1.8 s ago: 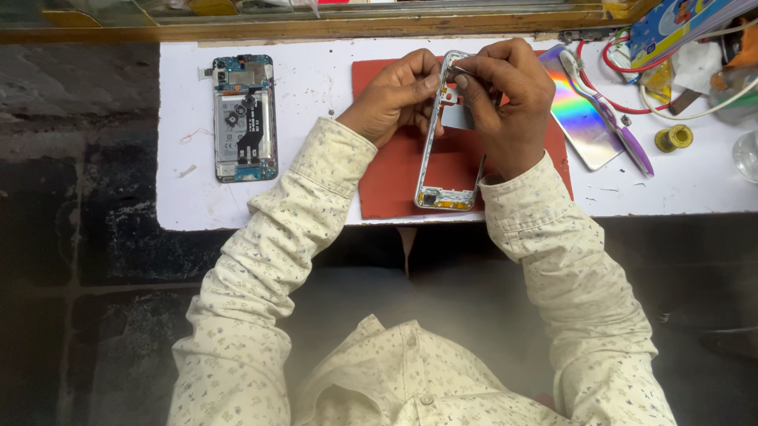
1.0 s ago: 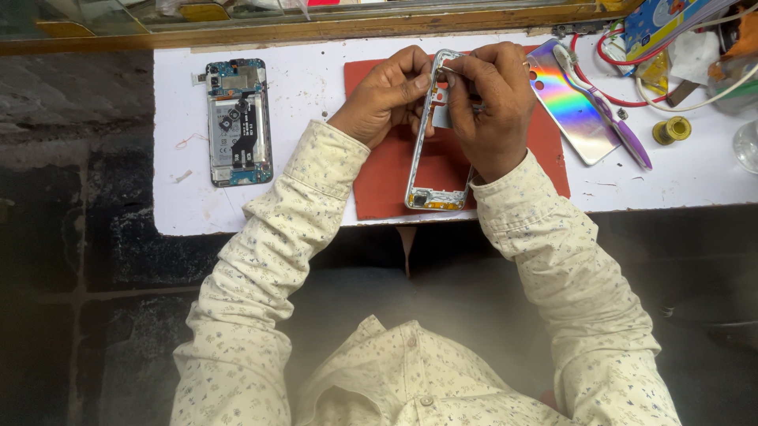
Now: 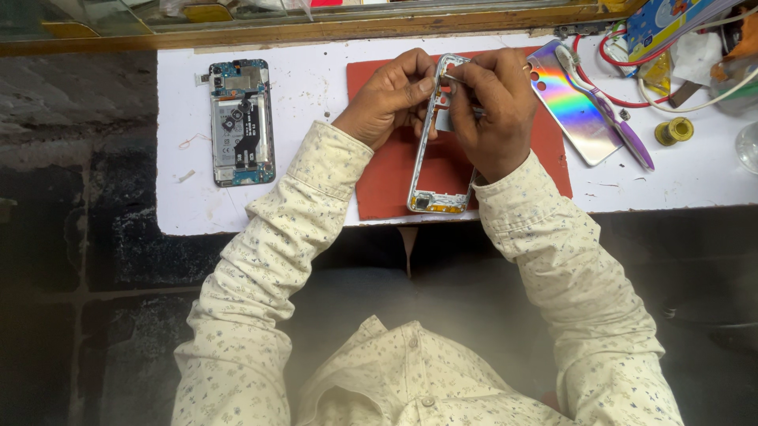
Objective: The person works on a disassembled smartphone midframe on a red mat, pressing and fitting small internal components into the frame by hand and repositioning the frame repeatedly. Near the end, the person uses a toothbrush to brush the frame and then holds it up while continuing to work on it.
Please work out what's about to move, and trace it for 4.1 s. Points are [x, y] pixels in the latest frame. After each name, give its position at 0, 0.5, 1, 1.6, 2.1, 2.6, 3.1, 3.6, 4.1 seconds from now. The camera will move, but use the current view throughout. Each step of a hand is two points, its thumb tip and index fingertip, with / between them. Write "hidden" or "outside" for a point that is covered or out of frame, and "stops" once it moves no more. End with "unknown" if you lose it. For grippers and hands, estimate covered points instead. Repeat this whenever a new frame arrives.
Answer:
small flat metal blade: [452, 78] [447, 92] [452, 78] [453, 79] [446, 93] [445, 93] [457, 80] [452, 77] [452, 85]
right hand: [456, 80]/[457, 71] [450, 95]/[450, 87] [457, 81]/[457, 71] [456, 82]/[455, 72] [451, 97]/[450, 87] [452, 97]/[450, 87] [464, 84]/[465, 75] [454, 80]/[455, 72] [454, 90]/[455, 79]

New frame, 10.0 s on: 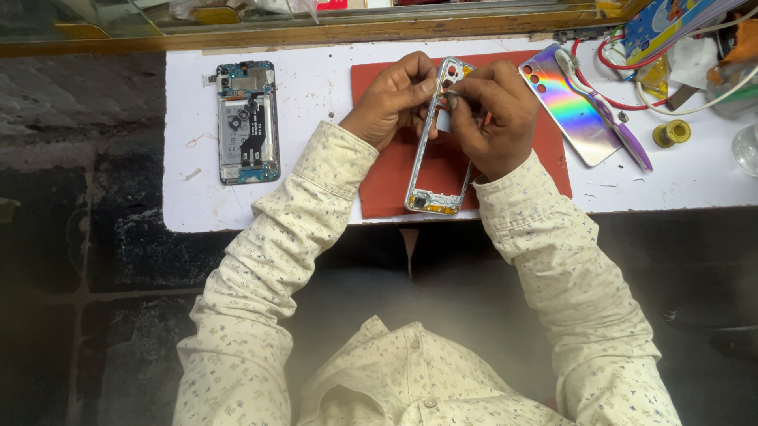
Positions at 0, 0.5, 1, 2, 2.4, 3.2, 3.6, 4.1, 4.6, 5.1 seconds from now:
small flat metal blade: [451, 95] [450, 91] [448, 95] [450, 86] [450, 92] [449, 89] [453, 83] [451, 90] [451, 85] [458, 75]
right hand: [456, 98]/[455, 89] [453, 96]/[453, 85] [453, 101]/[451, 91] [455, 91]/[454, 81] [455, 98]/[454, 89] [454, 94]/[453, 85] [455, 88]/[456, 78] [456, 95]/[456, 86] [455, 90]/[456, 80] [462, 78]/[464, 72]

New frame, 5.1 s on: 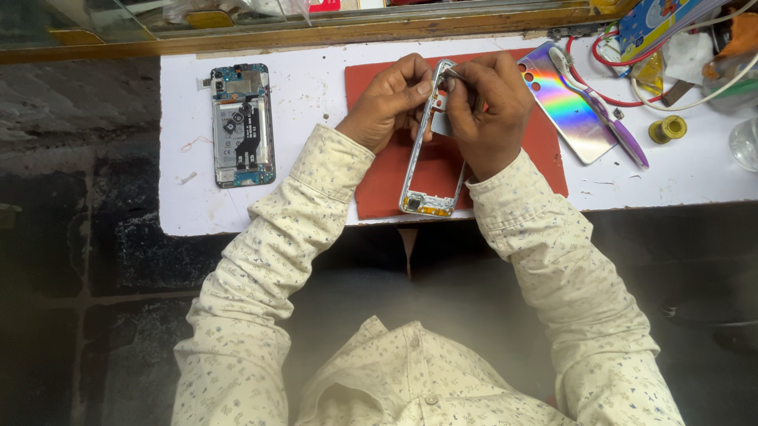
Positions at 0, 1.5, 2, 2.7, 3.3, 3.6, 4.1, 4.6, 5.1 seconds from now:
small flat metal blade: [452, 75] [451, 78] [447, 91] [451, 78] [453, 75] [452, 78] [449, 85] [490, 50] [505, 49]
right hand: [457, 77]/[458, 71] [454, 83]/[454, 75] [451, 92]/[450, 81] [453, 84]/[452, 75] [455, 81]/[455, 71] [454, 83]/[455, 73] [450, 89]/[451, 81] [494, 58]/[489, 48] [515, 49]/[510, 47]

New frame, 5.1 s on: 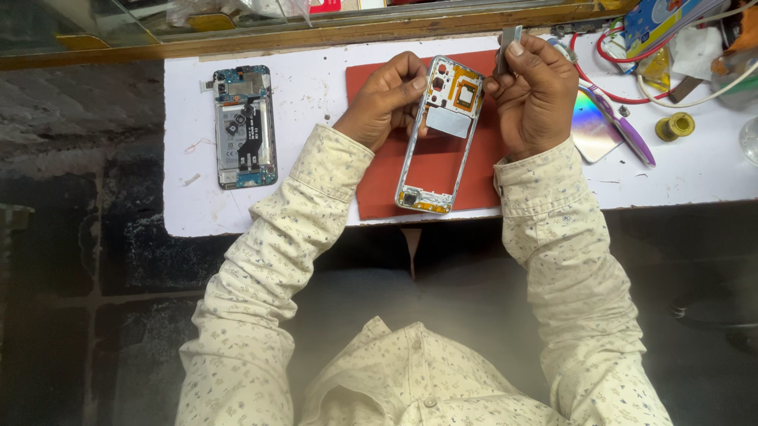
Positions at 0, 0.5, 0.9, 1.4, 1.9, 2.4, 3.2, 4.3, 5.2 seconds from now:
small flat metal blade: [508, 47] [526, 47] [526, 49] [540, 53] [533, 51] [450, 73] [449, 79] [452, 75] [448, 91]
right hand: [519, 47]/[514, 45] [532, 43]/[539, 25] [530, 42]/[537, 21] [558, 28]/[536, 29] [524, 51]/[523, 16] [451, 76]/[457, 64] [446, 82]/[448, 73] [449, 77]/[454, 73] [444, 91]/[449, 84]

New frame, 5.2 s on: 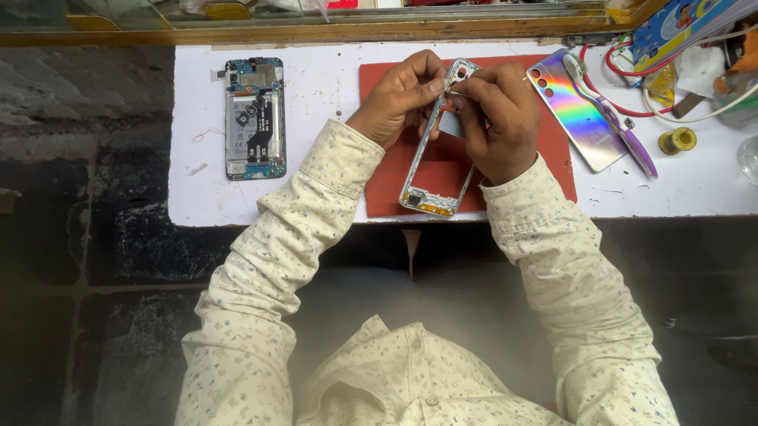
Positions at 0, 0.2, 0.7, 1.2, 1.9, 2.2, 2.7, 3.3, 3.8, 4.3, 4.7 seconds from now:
small flat metal blade: [458, 95] [464, 84] [463, 80] [459, 90] [457, 99] [488, 79] [471, 83] hidden hidden [493, 96] [531, 150]
right hand: [455, 94]/[460, 87] [463, 84]/[467, 78] [462, 84]/[466, 77] [457, 91]/[465, 84] [455, 99]/[460, 91] [485, 76]/[487, 70] [483, 86]/[471, 63] [461, 81]/[464, 69] [460, 68]/[464, 72] [481, 78]/[483, 76] [509, 134]/[513, 128]

